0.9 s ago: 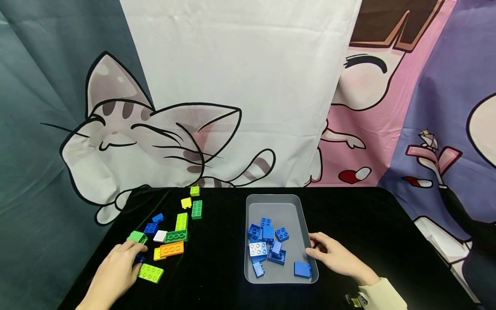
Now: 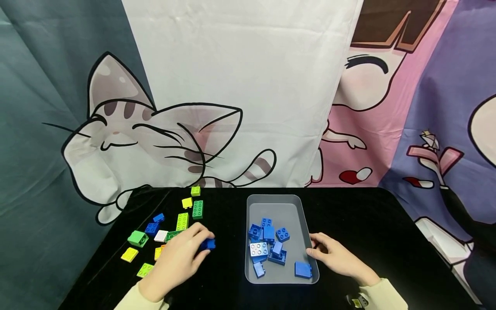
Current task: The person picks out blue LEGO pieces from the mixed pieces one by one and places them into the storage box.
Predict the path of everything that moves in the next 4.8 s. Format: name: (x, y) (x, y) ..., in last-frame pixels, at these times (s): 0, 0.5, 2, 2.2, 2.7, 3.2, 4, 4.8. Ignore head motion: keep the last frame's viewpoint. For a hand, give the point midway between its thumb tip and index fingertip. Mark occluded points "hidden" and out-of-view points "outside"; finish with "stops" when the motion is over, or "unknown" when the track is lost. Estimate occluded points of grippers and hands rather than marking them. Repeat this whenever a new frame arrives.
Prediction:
blue square LEGO brick: (208, 245) (245, 241) (288, 267) stops
small blue LEGO brick: (159, 218) (159, 218) (159, 218) (159, 218) (159, 218) (159, 218) hidden (170, 209)
left hand: (210, 247) (247, 243) (276, 237) (270, 232) (231, 206) (199, 199) (168, 215) (168, 211)

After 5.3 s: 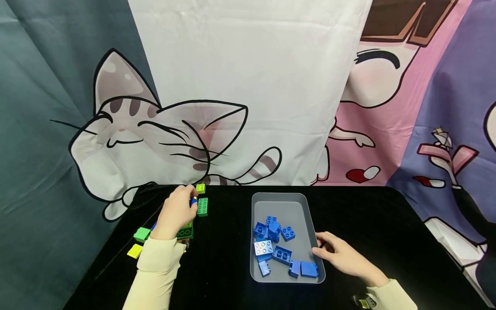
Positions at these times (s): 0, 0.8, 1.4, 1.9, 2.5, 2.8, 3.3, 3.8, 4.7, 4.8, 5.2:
small blue LEGO brick: (193, 201) (240, 214) (268, 230) (268, 234) stops
dark blue square LEGO brick: (154, 227) (154, 227) (154, 227) (154, 227) (154, 227) (154, 227) (154, 227) (154, 227) (156, 228) (156, 227) (175, 221)
left hand: (194, 200) (242, 214) (269, 232) (281, 235) (256, 232) (236, 226) (203, 226) (171, 226) (158, 231) (158, 229) (176, 221)

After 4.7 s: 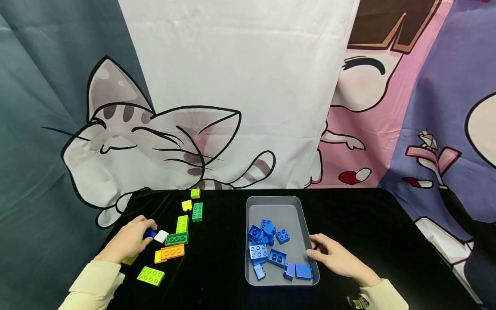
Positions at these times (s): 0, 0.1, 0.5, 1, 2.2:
dark blue square LEGO brick: (150, 232) (150, 232) (169, 225) (216, 227) hidden
left hand: (152, 236) (152, 234) (171, 226) (217, 227) unknown

